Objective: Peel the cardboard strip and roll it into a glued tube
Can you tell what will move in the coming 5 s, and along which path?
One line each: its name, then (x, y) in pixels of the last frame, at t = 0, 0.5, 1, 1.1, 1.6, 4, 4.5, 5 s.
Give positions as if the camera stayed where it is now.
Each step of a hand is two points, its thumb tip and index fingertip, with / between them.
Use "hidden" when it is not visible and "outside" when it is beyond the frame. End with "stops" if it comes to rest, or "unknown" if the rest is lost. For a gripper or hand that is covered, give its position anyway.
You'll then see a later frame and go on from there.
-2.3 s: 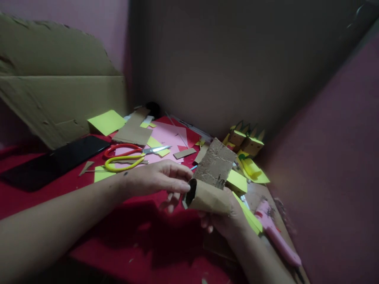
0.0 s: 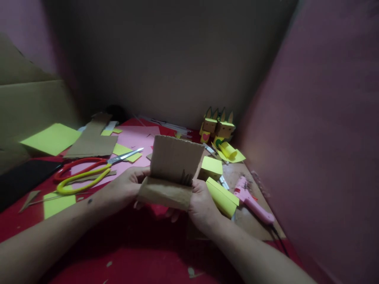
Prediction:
yellow paper-covered tube: (223, 197) (223, 197) (211, 200) (210, 204) (201, 206) (191, 216) stops
right hand: (164, 196)/(167, 199) (212, 184)/(215, 181) (213, 203)/(205, 186) (214, 204)/(199, 190) (204, 212)/(199, 189) (169, 190)/(163, 188) (164, 193)/(159, 190) (163, 194)/(162, 188)

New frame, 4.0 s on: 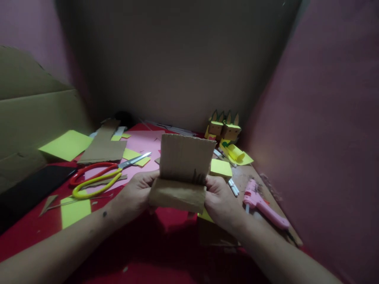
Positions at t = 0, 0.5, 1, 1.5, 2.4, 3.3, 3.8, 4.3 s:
rolled brown cardboard strip: (179, 189) (175, 190) (178, 191) (174, 194) (177, 188) (168, 177) (167, 176) (174, 181)
right hand: (183, 193)/(177, 192) (180, 196)/(173, 193) (179, 197)/(176, 192) (176, 196)/(171, 191) (177, 190)/(171, 186) (183, 186)/(173, 185) (197, 183)/(189, 188) (184, 186)/(172, 192)

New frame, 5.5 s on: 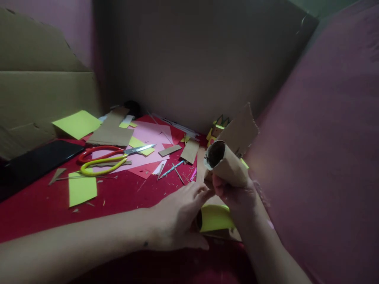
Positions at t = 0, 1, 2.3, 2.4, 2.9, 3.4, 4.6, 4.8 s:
rolled brown cardboard strip: (229, 162) (214, 169) (261, 157) (255, 157) (258, 154) (237, 159) (202, 175) (202, 175)
yellow paper-covered tube: (216, 219) (201, 200) (210, 192) (208, 184) (203, 146) hidden hidden hidden
left hand: (209, 248)/(220, 194) (191, 200)/(197, 157) (205, 189)/(201, 184) (205, 178)/(201, 177) (209, 143)/(206, 136) unknown
right hand: (228, 171)/(217, 178) (205, 174)/(199, 168) (250, 164)/(244, 165) (248, 166)/(243, 163) (252, 162)/(246, 158) (239, 163)/(229, 159) (217, 176)/(202, 191) (217, 176)/(202, 192)

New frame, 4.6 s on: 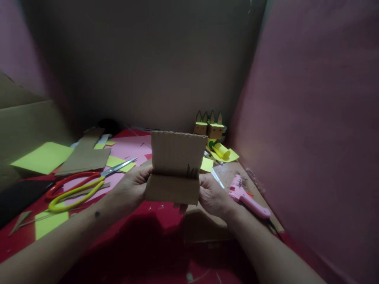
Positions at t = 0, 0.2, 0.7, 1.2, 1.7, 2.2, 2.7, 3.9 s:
left hand: (173, 189)/(177, 182) (173, 188)/(178, 182) (171, 188)/(173, 185) (163, 190)/(167, 188) (170, 189)/(175, 187) (179, 198)/(178, 193) (181, 201)/(181, 193) (177, 198)/(182, 184)
right hand: (184, 181)/(176, 200) (185, 181)/(177, 201) (180, 181)/(175, 197) (180, 183)/(177, 194) (183, 187)/(180, 189) (183, 191)/(177, 190) (179, 191)/(175, 191) (178, 187)/(173, 191)

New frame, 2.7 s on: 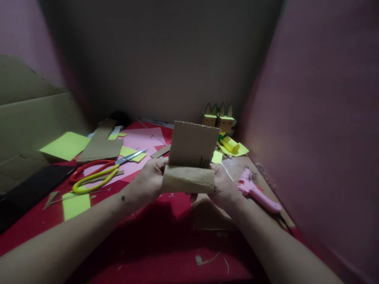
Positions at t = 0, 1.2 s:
left hand: (192, 188)/(192, 182) (188, 185)/(192, 173)

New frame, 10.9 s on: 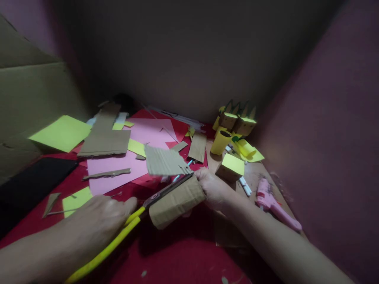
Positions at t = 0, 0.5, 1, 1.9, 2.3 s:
rolled brown cardboard strip: (176, 203) (201, 212) (219, 211) (220, 206) (216, 210)
scissors with red and yellow handles: hidden hidden (144, 146) (128, 173) (128, 173)
square corrugated cardboard offcut: (166, 162) (188, 163) (188, 163) (155, 150) (158, 150)
right hand: (174, 197)/(168, 193) (201, 206)/(194, 199) (218, 210)/(212, 192) (220, 199)/(214, 191) (217, 202)/(209, 194)

